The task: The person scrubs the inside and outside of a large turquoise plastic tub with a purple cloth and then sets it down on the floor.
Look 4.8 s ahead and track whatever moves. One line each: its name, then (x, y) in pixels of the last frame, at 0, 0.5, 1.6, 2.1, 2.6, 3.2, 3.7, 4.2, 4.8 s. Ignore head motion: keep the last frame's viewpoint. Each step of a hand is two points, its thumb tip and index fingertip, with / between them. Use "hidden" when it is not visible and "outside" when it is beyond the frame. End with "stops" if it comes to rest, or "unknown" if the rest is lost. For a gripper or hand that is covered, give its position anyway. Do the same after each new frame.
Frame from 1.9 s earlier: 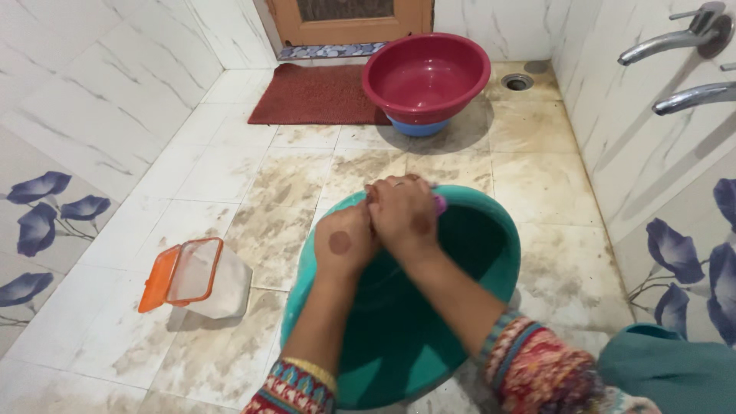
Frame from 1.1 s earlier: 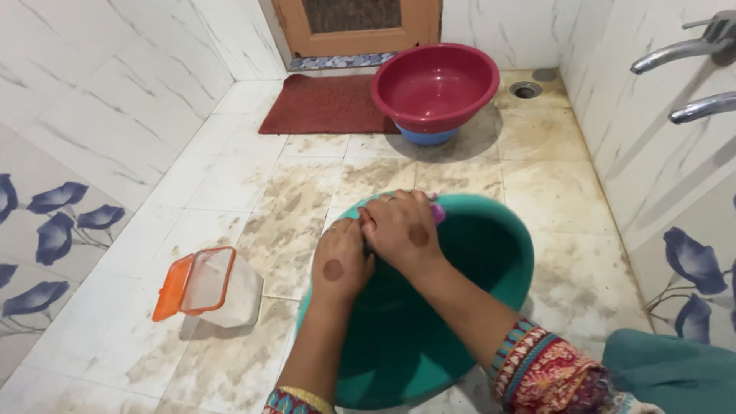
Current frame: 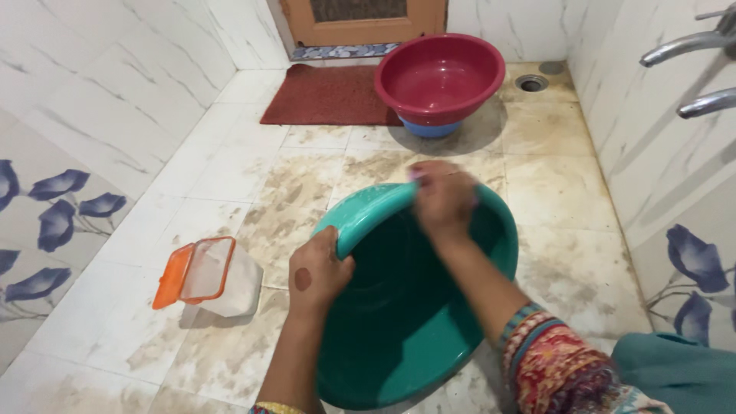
large turquoise plastic tub: (412, 293) (408, 289) (411, 283) (408, 282) (406, 282) (393, 284) (417, 277) (413, 281) (392, 275)
purple cloth: (419, 178) (438, 169) (433, 196) (393, 184) (447, 170) (480, 225) (352, 223) (409, 173) (472, 244)
left hand: (345, 253)/(333, 245) (339, 259)/(329, 247) (332, 273)/(327, 230) (340, 276)/(338, 234) (333, 279)/(328, 236) (320, 287)/(313, 243) (351, 283)/(345, 234) (343, 290)/(339, 238) (310, 294)/(300, 253)
right hand: (427, 184)/(423, 174) (436, 181)/(439, 167) (365, 197)/(368, 190) (398, 192)/(396, 179) (444, 175)/(444, 161) (497, 190)/(496, 185) (361, 224)/(358, 218) (412, 190)/(408, 175) (491, 214)/(504, 212)

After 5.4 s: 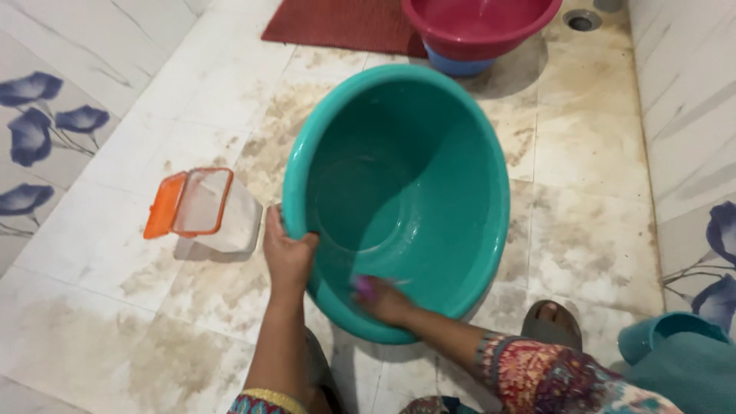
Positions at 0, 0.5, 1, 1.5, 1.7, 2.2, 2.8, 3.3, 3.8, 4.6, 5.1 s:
large turquoise plastic tub: (397, 205) (413, 212) (455, 218) (466, 212) (463, 206) (462, 214) (462, 212) (459, 214) (460, 215) (465, 213) (460, 210)
purple cloth: (366, 287) (452, 300) (443, 225) (423, 217) (409, 250) (453, 213) (411, 248) (490, 254) (406, 275) (500, 234) (396, 253)
left hand: (312, 236)/(295, 210) (318, 253)/(303, 237) (347, 234)/(323, 212) (351, 199)/(338, 170) (350, 196)/(337, 168) (351, 197)/(338, 169) (352, 198)/(338, 170) (349, 198)/(339, 174) (350, 199)/(340, 180) (352, 201)/(340, 182) (353, 201)/(337, 176)
right hand: (361, 288)/(364, 273) (479, 348)/(439, 308) (449, 230)/(444, 218) (434, 237)/(422, 229) (421, 250)/(402, 245) (447, 221)/(453, 212) (429, 252)/(409, 248) (493, 278)/(487, 263) (421, 286)/(406, 270) (503, 235)/(499, 222) (409, 275)/(409, 268)

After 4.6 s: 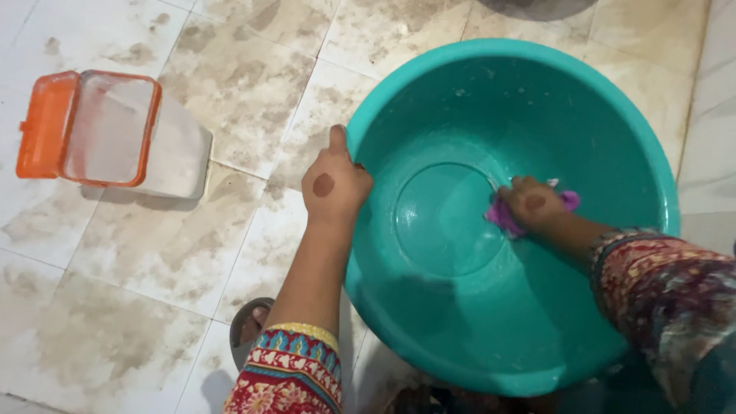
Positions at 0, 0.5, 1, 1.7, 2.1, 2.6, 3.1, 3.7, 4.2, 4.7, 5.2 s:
large turquoise plastic tub: (508, 216) (503, 212) (500, 201) (507, 226) (499, 234) (508, 215) (504, 215) (502, 214) (503, 216) (528, 175) (503, 225)
purple cloth: (509, 213) (384, 213) (381, 232) (495, 199) (410, 255) (399, 229) (418, 167) (393, 195) (436, 160) (428, 202) (407, 262)
left hand: (353, 168)/(339, 136) (354, 168)/(336, 126) (352, 167)/(336, 128) (359, 173)/(340, 147) (354, 177)/(316, 163) (348, 167)/(337, 119) (344, 168)/(338, 120) (345, 168)/(337, 119) (348, 169)/(338, 121) (393, 245)/(392, 255) (350, 169)/(320, 146)
right hand: (513, 216)/(510, 198) (396, 241)/(396, 232) (367, 220)/(373, 233) (461, 162)/(476, 151) (430, 274)/(411, 262) (417, 242)/(395, 239) (431, 188)/(420, 173) (421, 196)/(407, 176) (422, 200)/(405, 172) (435, 232)/(425, 218) (429, 277)/(403, 270)

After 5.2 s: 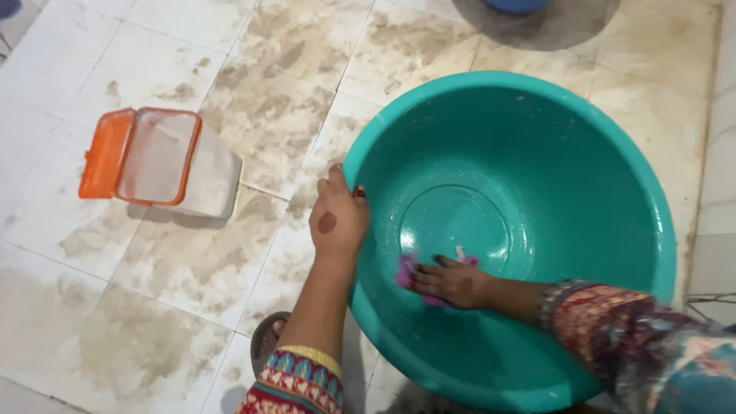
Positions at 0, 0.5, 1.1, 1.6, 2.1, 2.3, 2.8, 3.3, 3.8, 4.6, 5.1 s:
large turquoise plastic tub: (506, 239) (506, 232) (507, 229) (505, 230) (506, 221) (508, 228) (530, 221) (553, 179) (528, 237) stops
purple cloth: (419, 277) (397, 230) (433, 190) (400, 236) (429, 192) (446, 186) (470, 220) (439, 222) (418, 232) (426, 221) (425, 226)
left hand: (362, 187)/(336, 167) (362, 182)/(340, 155) (362, 182)/(340, 155) (363, 181)/(341, 153) (363, 176)/(343, 150) (363, 172)/(343, 160) (376, 278)/(360, 303) (422, 172)/(375, 132) (380, 187)/(372, 136) stops
right hand: (440, 293)/(414, 285) (419, 208)/(417, 202) (416, 213)/(410, 201) (422, 238)/(401, 221) (428, 229)/(408, 207) (440, 215)/(431, 182) (467, 214)/(469, 213) (437, 217)/(429, 211) (422, 240)/(413, 231) (425, 240)/(409, 223) (425, 255)/(412, 237)

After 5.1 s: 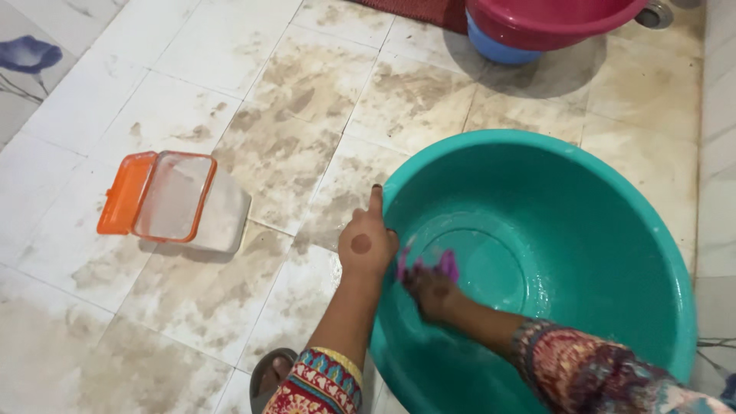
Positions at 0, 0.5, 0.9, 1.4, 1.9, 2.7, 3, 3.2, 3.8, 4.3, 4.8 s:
large turquoise plastic tub: (529, 285) (526, 282) (527, 277) (526, 280) (527, 279) (525, 283) (523, 284) (526, 295) (496, 258) (489, 271) (516, 301)
purple cloth: (425, 267) (424, 269) (459, 231) (429, 248) (430, 249) (432, 250) (507, 246) (503, 286) (486, 267) (494, 282) (491, 292)
left hand: (385, 233)/(376, 186) (385, 233)/(376, 185) (383, 234)/(374, 186) (385, 234)/(375, 185) (385, 234)/(374, 185) (383, 237)/(371, 189) (382, 233)/(370, 188) (384, 228)/(370, 193) (388, 319)/(358, 314) (360, 282)/(323, 255) (375, 269)/(343, 245)
right hand: (426, 296)/(413, 278) (432, 291)/(414, 269) (458, 243)/(452, 227) (435, 262)/(425, 240) (435, 254)/(425, 231) (439, 260)/(424, 236) (489, 261)/(504, 230) (502, 276)/(514, 266) (491, 259)/(487, 257) (492, 272)/(485, 267) (490, 283)/(478, 266)

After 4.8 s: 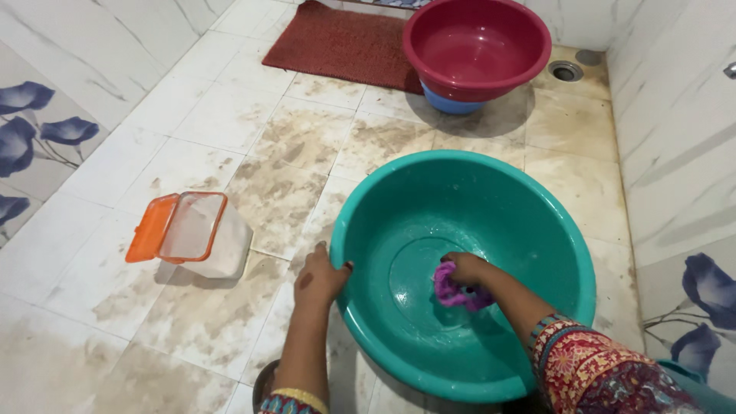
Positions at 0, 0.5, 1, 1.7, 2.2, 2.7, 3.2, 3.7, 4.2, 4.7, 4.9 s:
large turquoise plastic tub: (462, 276) (463, 276) (463, 272) (463, 262) (461, 257) (462, 256) (458, 254) (456, 265) (457, 262) stops
purple cloth: (455, 287) (461, 295) (422, 302) (387, 296) (393, 281) (386, 291) (389, 285) (451, 299) (393, 273) (404, 253) (408, 278)
left hand: (349, 263)/(323, 249) (342, 252)/(334, 216) (341, 249)/(335, 213) (342, 246)/(337, 211) stops
right hand: (453, 280)/(443, 268) (452, 279)/(460, 282) (420, 307)/(406, 278) (396, 310)/(377, 290) (410, 282)/(396, 274) (399, 299)/(377, 289) (399, 293)/(380, 289) (448, 328)/(456, 299) (409, 288)/(407, 265) (415, 277)/(400, 257) (417, 306)/(394, 289)

